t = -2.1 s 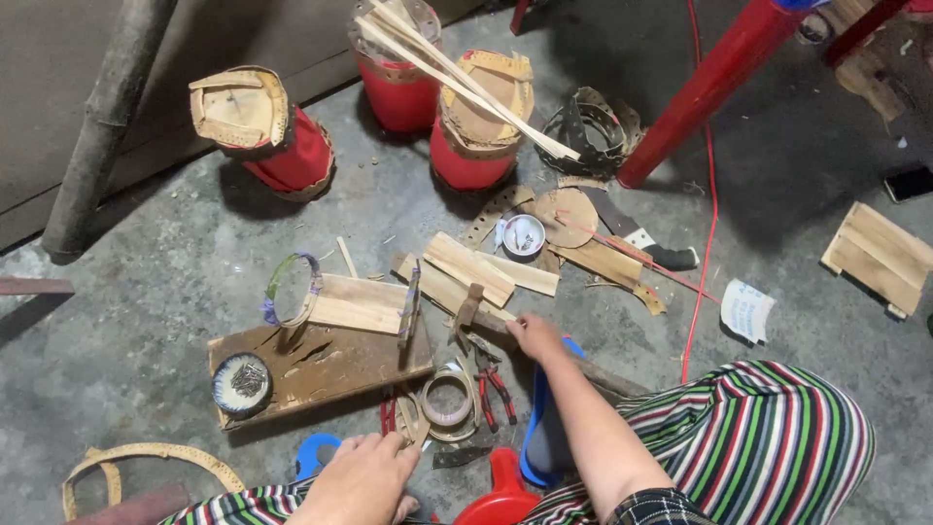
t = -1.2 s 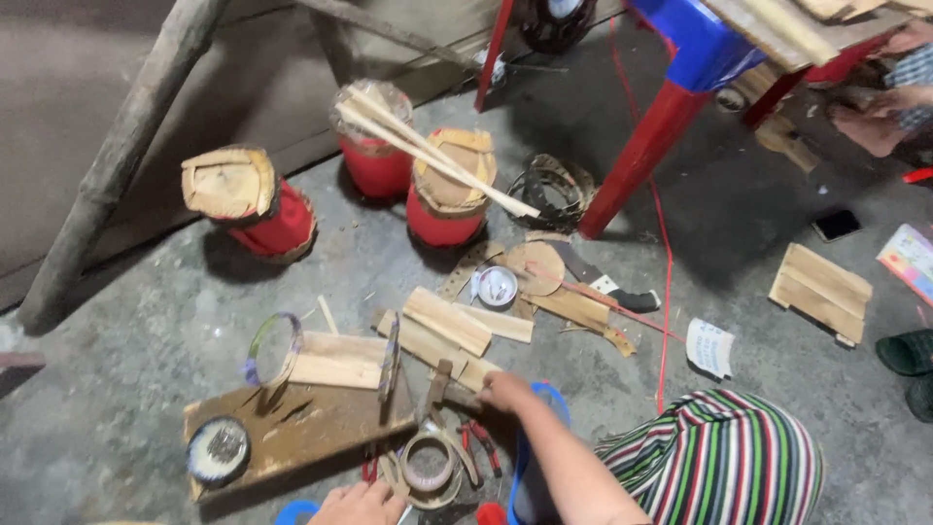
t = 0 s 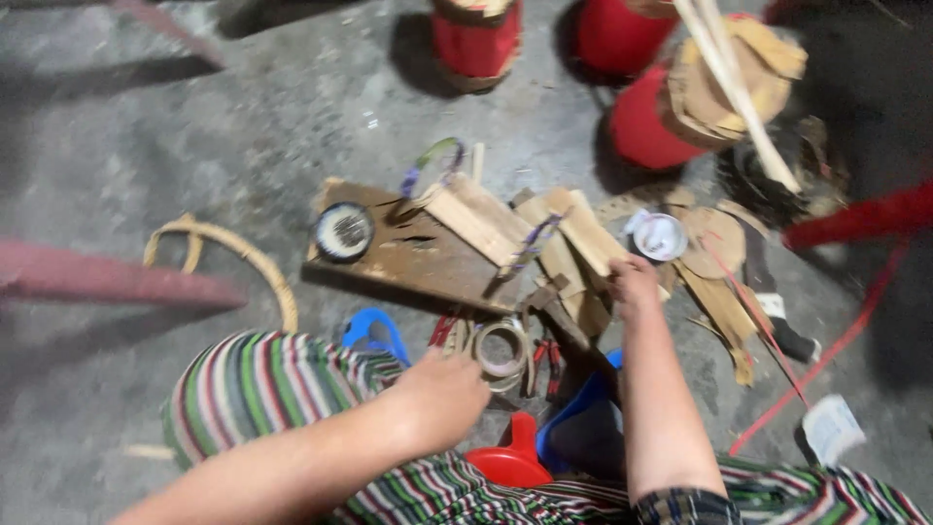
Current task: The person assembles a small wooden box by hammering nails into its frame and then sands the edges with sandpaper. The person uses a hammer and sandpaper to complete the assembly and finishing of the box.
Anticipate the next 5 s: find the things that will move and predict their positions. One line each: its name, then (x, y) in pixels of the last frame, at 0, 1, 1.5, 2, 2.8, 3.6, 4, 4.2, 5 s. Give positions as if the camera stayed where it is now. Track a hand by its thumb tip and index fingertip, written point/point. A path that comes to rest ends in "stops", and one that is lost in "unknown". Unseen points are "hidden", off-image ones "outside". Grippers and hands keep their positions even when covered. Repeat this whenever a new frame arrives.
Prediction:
wooden slat frame with two purple hoops: (481, 219) (481, 219) (481, 219) (474, 214) (474, 214) (458, 232) (457, 237) (451, 238) (447, 232)
pale wooden slat: (590, 235) (447, 263) (442, 256) stops
left hand: (459, 411)/(463, 401) (468, 432)/(463, 418) (464, 425)/(460, 411) (449, 434)/(449, 410) (448, 437)/(444, 412) (374, 227)/(373, 217) (394, 227)/(384, 206) (372, 215)/(367, 206) (356, 233)/(355, 235)
right hand: (616, 262)/(620, 255) (504, 291)/(504, 286) (535, 282)/(546, 269) (530, 245)/(554, 222) (528, 242)/(536, 221) (532, 259)/(520, 234) (534, 256)/(523, 225) stops

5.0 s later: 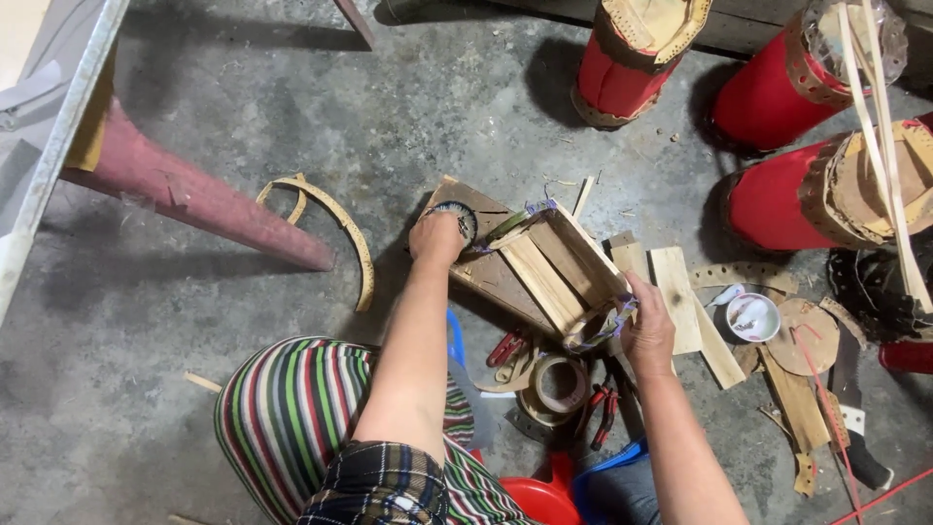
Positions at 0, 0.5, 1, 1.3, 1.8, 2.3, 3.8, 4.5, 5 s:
left hand: (453, 234)/(449, 236) (447, 229)/(445, 232) (447, 220)/(450, 217) (464, 198)/(468, 189) (517, 272)/(515, 267) (490, 263)/(487, 256) (508, 217)/(511, 208) stops
right hand: (628, 315)/(627, 273) (629, 316)/(627, 270) (632, 317)/(629, 272) (628, 318)/(626, 270) (628, 317)/(625, 268) (625, 315)/(622, 266) (620, 313)/(629, 269) (622, 315)/(656, 271) (564, 333)/(599, 308)

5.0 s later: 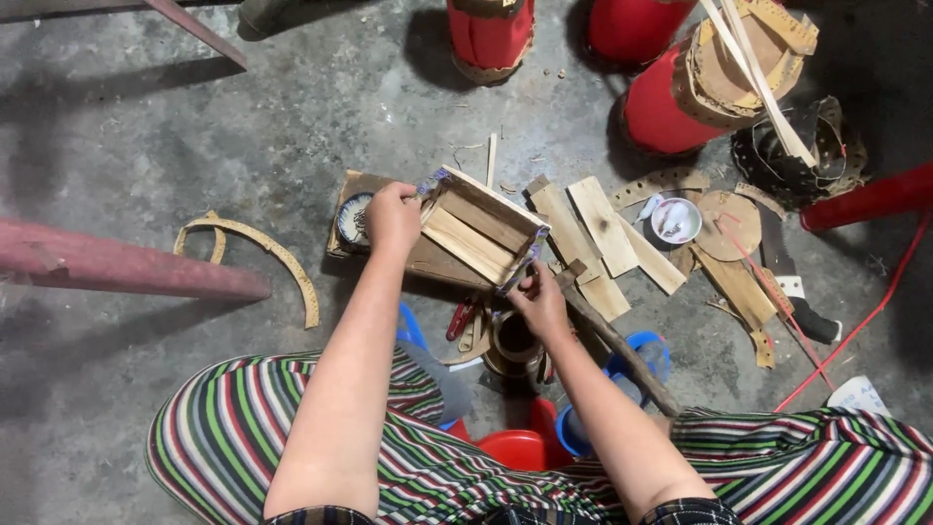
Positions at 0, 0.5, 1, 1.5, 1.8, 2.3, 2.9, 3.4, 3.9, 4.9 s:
pale wooden slat: (466, 245) (466, 243) (471, 242) (456, 231) (454, 230) (454, 233) (457, 234) (460, 233) (455, 231) (453, 231)
left hand: (414, 205)/(414, 196) (414, 202)/(414, 194) (422, 209)/(413, 175) (492, 260)/(506, 256) (498, 271)/(498, 262) (500, 269)/(507, 270) (509, 277)/(514, 259) (514, 262)/(522, 262) (500, 272)/(502, 272) (498, 271)/(497, 276)
right hand: (506, 294)/(533, 262) (498, 296)/(505, 291) (502, 295)/(503, 286) (507, 296)/(503, 282) (509, 302)/(503, 280) (504, 316)/(505, 282) (518, 312)/(518, 287) (518, 293)/(512, 277) (516, 299)/(508, 285) (596, 321)/(608, 298)

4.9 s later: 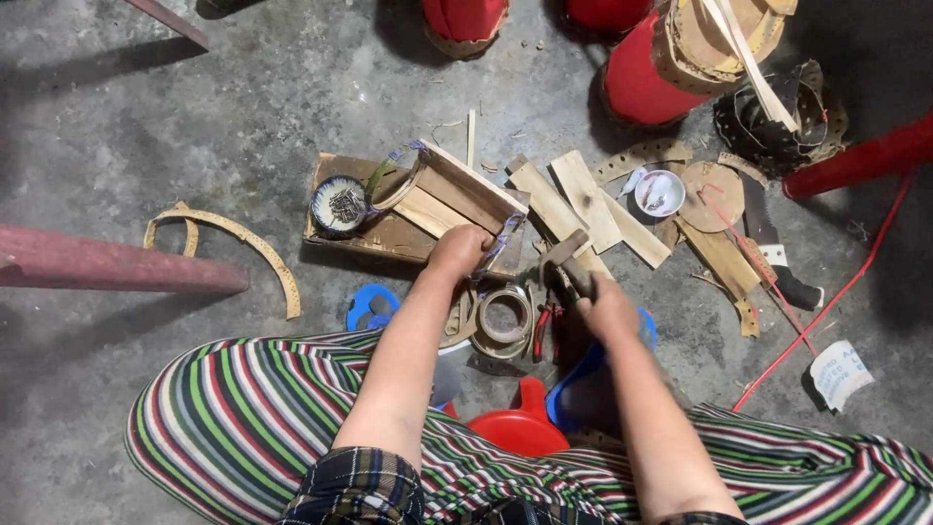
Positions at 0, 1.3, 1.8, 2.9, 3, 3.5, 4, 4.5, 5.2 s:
wooden-handled hammer: (590, 295) (571, 301) (567, 300) (565, 295) (564, 292) (567, 296) (564, 287) (564, 291) (565, 295)
left hand: (482, 254)/(480, 260) (475, 247)/(483, 257) (475, 245)/(482, 254) (476, 255)/(488, 253) (478, 253)/(489, 252) (484, 248)/(490, 251) (480, 243)/(488, 245) (484, 241)/(488, 245) (459, 276)/(478, 255)
right hand: (582, 300)/(593, 276) (522, 289)/(548, 284) (521, 289)/(549, 285) (519, 286)/(549, 283) (521, 285)/(548, 280) (523, 287)/(550, 284) (523, 282)/(544, 275) (526, 287)/(548, 277) (524, 285)/(550, 282)

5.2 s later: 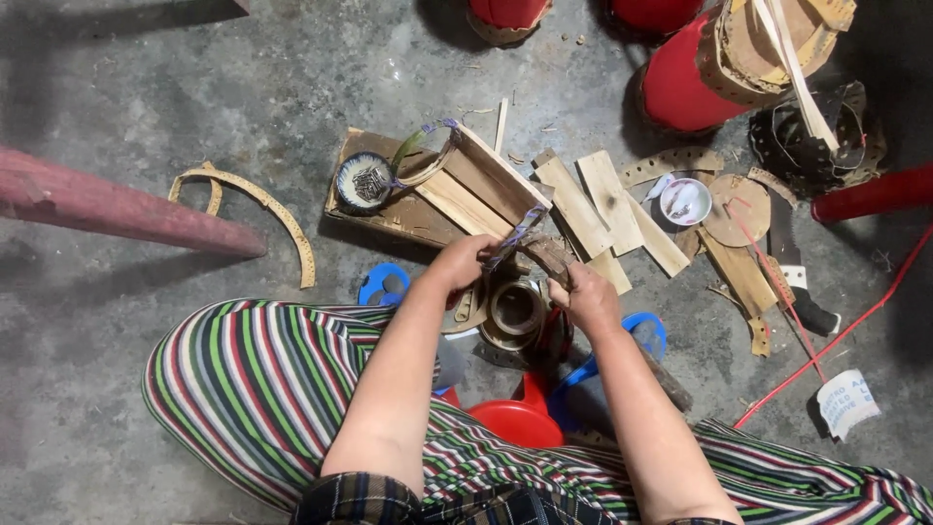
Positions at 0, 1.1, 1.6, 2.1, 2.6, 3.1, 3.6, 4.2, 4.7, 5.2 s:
wooden-handled hammer: (586, 298) (585, 298) (585, 298) (587, 296) (587, 295) (583, 297) (614, 292) hidden hidden hidden
wooden slat frame with two purple hoops: (475, 185) (478, 191) (474, 190) (471, 189) (472, 189) (472, 191) (473, 190) (507, 178) (514, 172) (502, 194)
pale wooden slat: (462, 207) (465, 211) (462, 210) (461, 211) (461, 212) (460, 214) (460, 208) (487, 193) (488, 196) (497, 221)
left hand: (478, 268)/(499, 248) (497, 273)/(498, 263) (497, 273)/(495, 264) (496, 273)/(495, 264) (496, 272)/(495, 264) (496, 275)/(495, 266) (491, 278)/(494, 256) (440, 183)/(414, 139) (484, 112)/(463, 108) (454, 227)/(446, 230)
right hand: (544, 283)/(570, 283) (541, 283)/(570, 283) (540, 285)/(567, 284) (545, 286)/(562, 269) (537, 281)/(570, 289) (535, 286)/(567, 284) (598, 290)/(620, 287) (524, 226)/(536, 196) (532, 238)/(535, 232) (553, 239)/(568, 218)

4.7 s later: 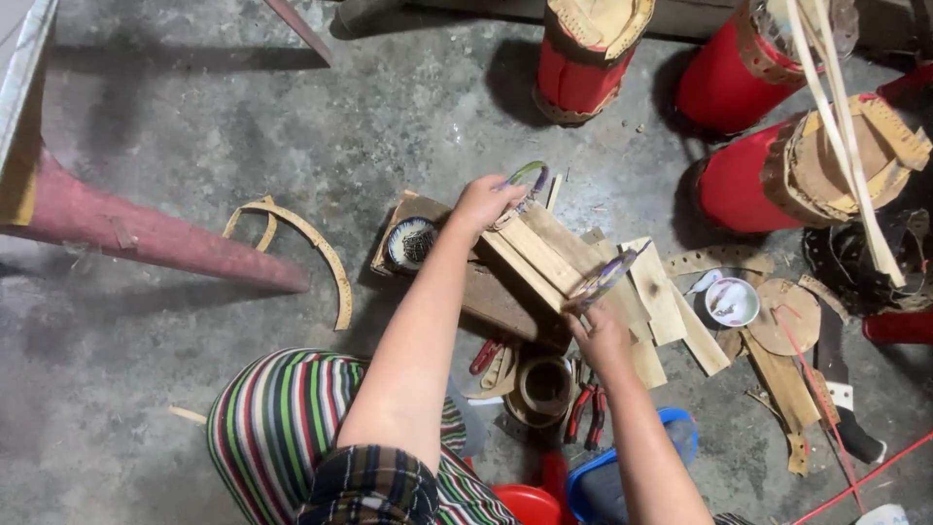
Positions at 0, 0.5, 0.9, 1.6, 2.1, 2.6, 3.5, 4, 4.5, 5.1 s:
wooden slat frame with two purple hoops: (554, 251) (539, 269) (542, 282) (543, 288) (531, 280) (529, 280) (533, 276) stops
pale wooden slat: (525, 270) (530, 295) (537, 309) (550, 311) (540, 289) stops
left hand: (533, 191)/(512, 181) (487, 296)/(477, 297) (505, 343)/(496, 350) (489, 341)/(465, 311) (485, 329)/(477, 310) (490, 333)/(483, 314) (495, 329)/(493, 311) (500, 329)/(494, 311) (458, 290)/(460, 283) (421, 248)/(417, 243)
right hand: (563, 318)/(567, 312) (585, 322)/(603, 303) (577, 302)/(585, 304) (566, 304)/(578, 303) (554, 289)/(560, 274) (552, 327)/(546, 307) (530, 352)/(539, 326) (530, 344)/(544, 334) (537, 344)/(546, 350) (535, 345)/(544, 357)

